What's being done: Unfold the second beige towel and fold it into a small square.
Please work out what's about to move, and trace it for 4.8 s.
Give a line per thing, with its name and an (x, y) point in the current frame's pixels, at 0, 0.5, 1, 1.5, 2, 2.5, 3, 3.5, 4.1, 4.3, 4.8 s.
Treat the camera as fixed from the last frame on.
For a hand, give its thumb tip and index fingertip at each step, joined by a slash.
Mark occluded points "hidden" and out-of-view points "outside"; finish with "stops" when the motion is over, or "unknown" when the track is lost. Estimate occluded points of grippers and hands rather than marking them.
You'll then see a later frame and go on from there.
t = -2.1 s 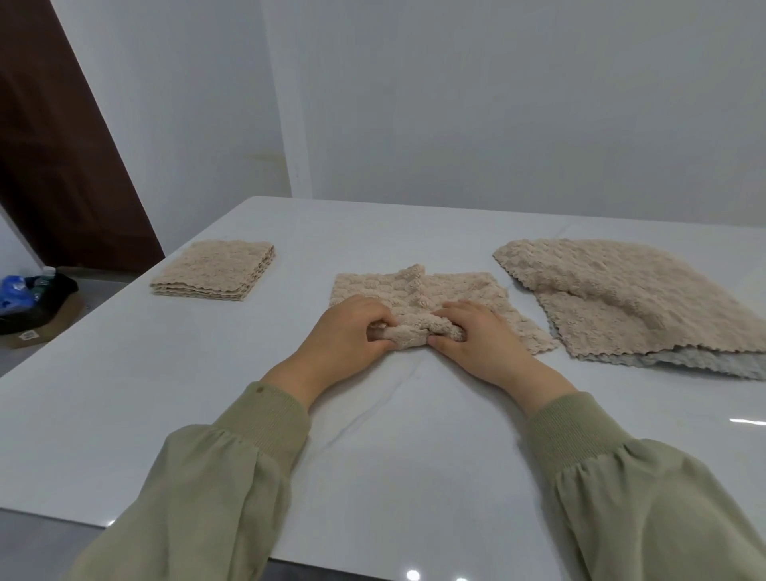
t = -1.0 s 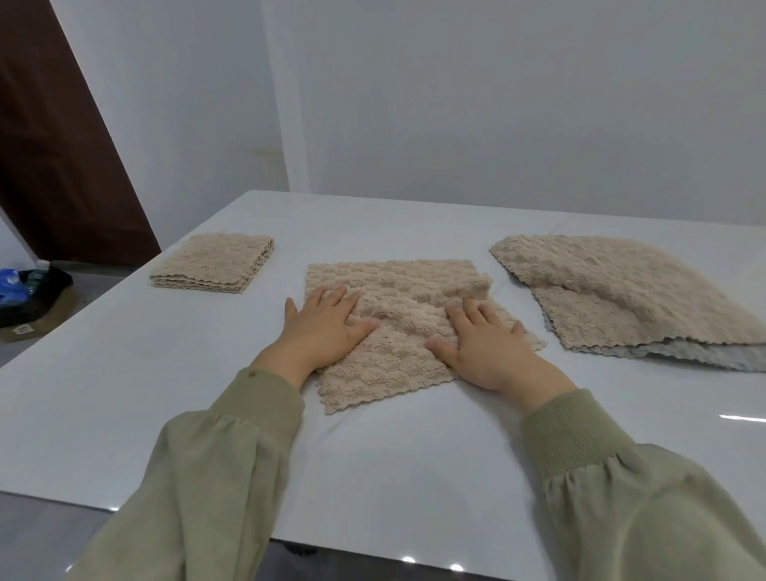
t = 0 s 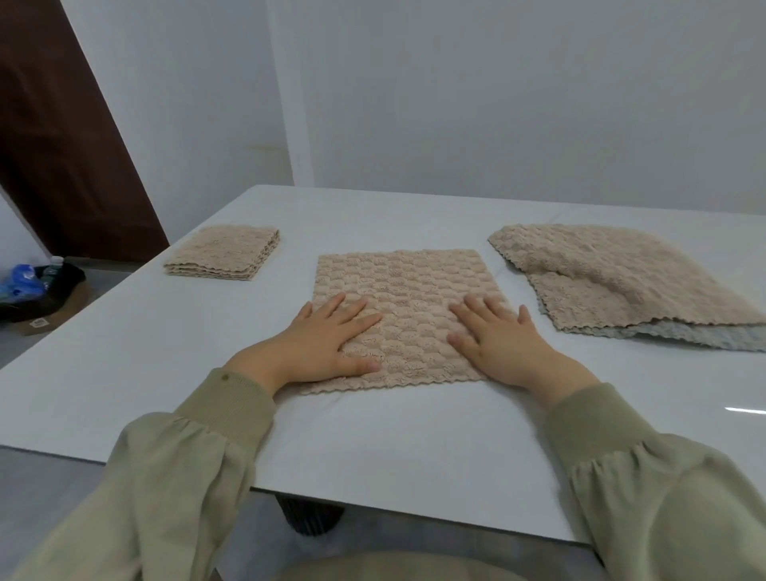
beige textured towel: (409, 311) (402, 312) (402, 312) (399, 319) (404, 321) (406, 321) (407, 319) (393, 269) (400, 276) stops
left hand: (380, 365)/(382, 310) (389, 329)/(384, 295) (374, 269)/(380, 252) (327, 257)/(335, 261) (333, 255)/(327, 256) (340, 247)/(330, 229) (325, 239)/(329, 241) (328, 228)/(333, 233) (316, 272)/(328, 270) (347, 285)/(340, 266) (360, 300)/(358, 279)
right hand: (449, 331)/(451, 299) (434, 316)/(443, 289) (401, 282)/(404, 258) (449, 248)/(454, 270) (463, 255)/(462, 238) (477, 250)/(468, 240) (476, 241)/(475, 254) (460, 228)/(453, 235) (485, 278)/(480, 277) (475, 301)/(478, 281) (483, 290)/(478, 278)

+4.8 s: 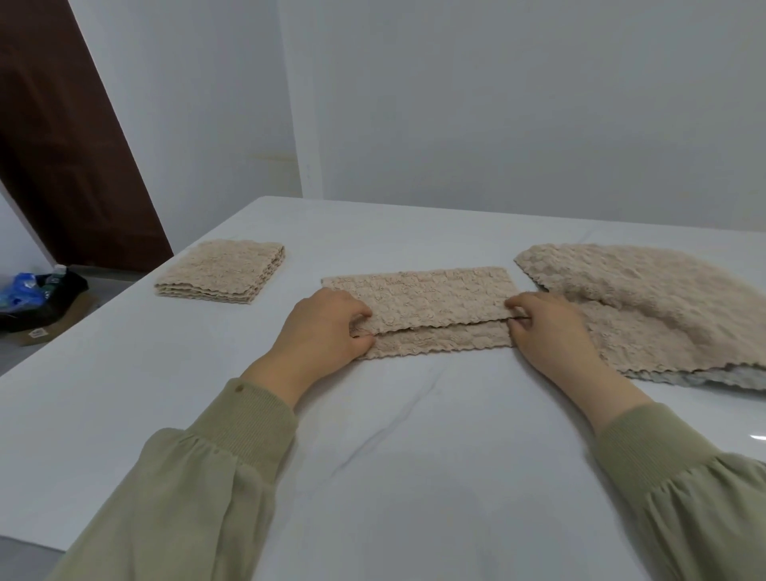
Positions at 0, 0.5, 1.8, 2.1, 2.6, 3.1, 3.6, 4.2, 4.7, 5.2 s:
beige textured towel: (425, 309) (437, 312) (436, 315) (438, 314) (438, 316) (433, 318) (425, 312) (409, 311) (436, 311) (436, 311)
left hand: (375, 330)/(371, 305) (357, 305)/(369, 302) (393, 350)/(391, 348) (388, 349)/(390, 347) (373, 350)/(381, 349) (372, 355)/(382, 354) (339, 355)/(345, 352) (358, 281)/(369, 271) (382, 302)/(368, 278) (440, 300)/(431, 271)
right hand: (515, 320)/(508, 306) (528, 301)/(520, 297) (551, 316)/(559, 336) (547, 320)/(551, 332) (541, 333)/(551, 343) (540, 322)/(543, 316) (421, 334)/(420, 304) (448, 286)/(443, 268) (429, 294)/(429, 274) (469, 291)/(471, 271)

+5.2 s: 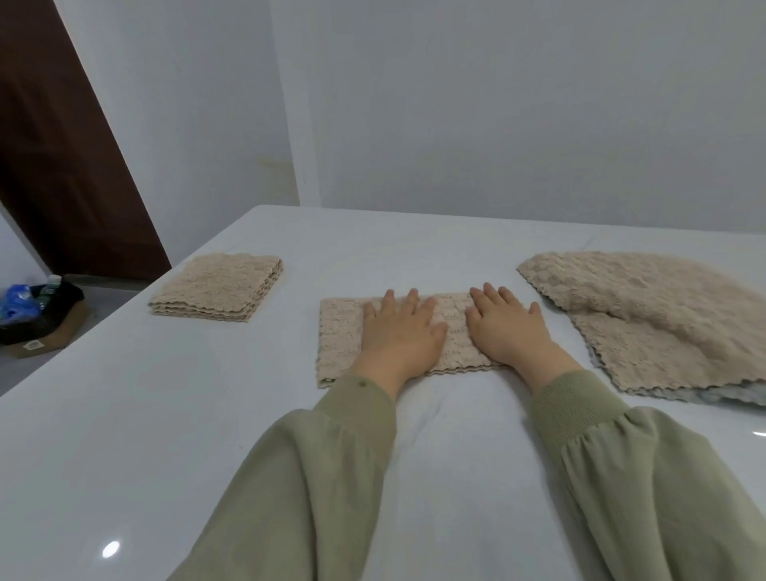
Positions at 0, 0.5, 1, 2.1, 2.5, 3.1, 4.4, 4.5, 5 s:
beige textured towel: (452, 332) (452, 332) (438, 346) (442, 390) stops
left hand: (443, 315)/(432, 285) (381, 341)/(364, 302) (367, 363)/(375, 364) (416, 347)/(394, 371) (407, 339)/(396, 307) (380, 294)/(366, 300) (383, 294)/(380, 269) (383, 297)/(380, 265) (385, 305)/(393, 269)
right hand: (472, 304)/(474, 283) (480, 304)/(486, 283) (490, 369)/(479, 369) (474, 349)/(475, 314) (439, 341)/(435, 311) (462, 296)/(469, 308) (460, 297)/(467, 290) (461, 300)/(459, 284) (458, 280)/(454, 266)

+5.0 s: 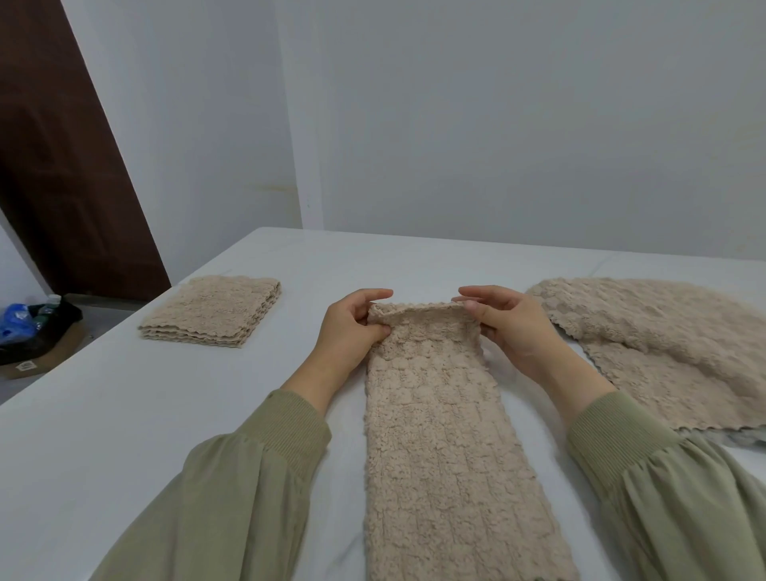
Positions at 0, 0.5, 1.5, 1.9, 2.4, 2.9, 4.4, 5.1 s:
beige textured towel: (445, 429) (445, 429) (446, 423) (450, 400) (461, 277) (490, 381) (439, 398) (422, 402)
left hand: (387, 331)/(395, 294) (387, 328)/(392, 300) (385, 299)/(376, 277) (404, 262)/(402, 258) (426, 114)/(418, 106) (410, 193)/(391, 207) (395, 415)/(399, 390) (404, 434)/(408, 413)
right hand: (464, 306)/(460, 292) (470, 308)/(465, 316) (471, 289)/(472, 272) (484, 234)/(483, 217) (503, 109)/(502, 113) (486, 179)/(508, 202) (505, 396)/(489, 386) (427, 338)/(418, 301)

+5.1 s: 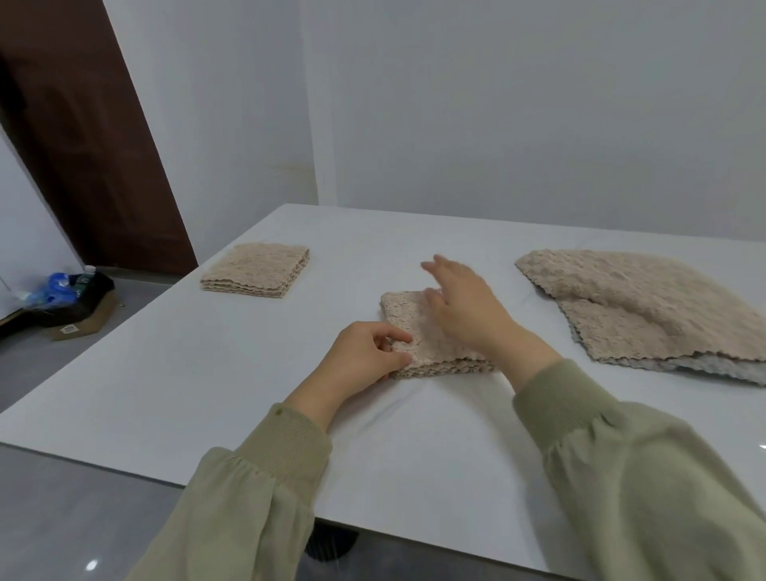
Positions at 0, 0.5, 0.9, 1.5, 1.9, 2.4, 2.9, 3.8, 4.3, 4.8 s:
beige textured towel: (425, 333) (421, 334) (419, 334) (419, 334) (415, 337) (422, 336) (434, 331) (426, 269) (427, 236) (427, 227)
left hand: (411, 355)/(415, 340) (392, 307)/(391, 285) (394, 309)/(406, 295) (380, 288)/(394, 289) (393, 303)/(398, 288) (409, 327)/(404, 300) (422, 369)/(412, 329) (390, 282)/(392, 275) (397, 246)/(400, 242) (401, 253)/(402, 236)
right hand: (430, 285)/(424, 260) (419, 311)/(417, 291) (418, 310)/(415, 292) (419, 309)/(417, 294) (415, 316)/(415, 293) (434, 318)/(430, 296) (469, 346)/(475, 321) (458, 290)/(456, 283) (453, 251)/(455, 247) (452, 255)/(455, 248)

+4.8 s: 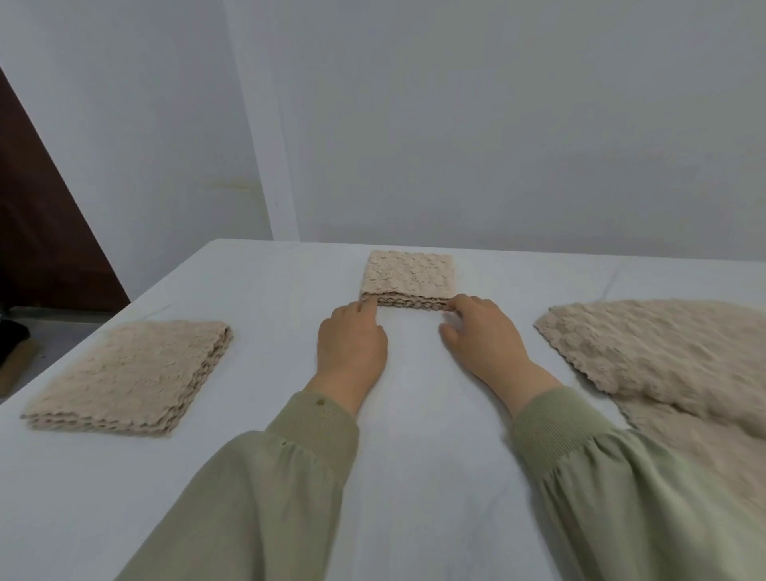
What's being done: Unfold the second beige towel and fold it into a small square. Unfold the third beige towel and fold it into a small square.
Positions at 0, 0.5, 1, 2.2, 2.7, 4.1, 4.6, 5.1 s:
beige textured towel: (676, 365) (676, 365) (686, 352) (532, 409) (472, 427) (465, 450) (466, 456) (468, 430)
left hand: (373, 320)/(372, 291) (477, 411)/(460, 364) (589, 485)/(543, 426) (404, 405)/(426, 393) (372, 423)/(399, 411) (460, 480)/(466, 485) (445, 476)/(452, 488) (443, 472)/(455, 440)
right hand: (447, 320)/(449, 305) (541, 412)/(534, 384) (734, 477)/(725, 449) (573, 468)/(569, 408) (462, 498)/(457, 441) outside/(529, 474) outside/(527, 475) (519, 549)/(524, 457)

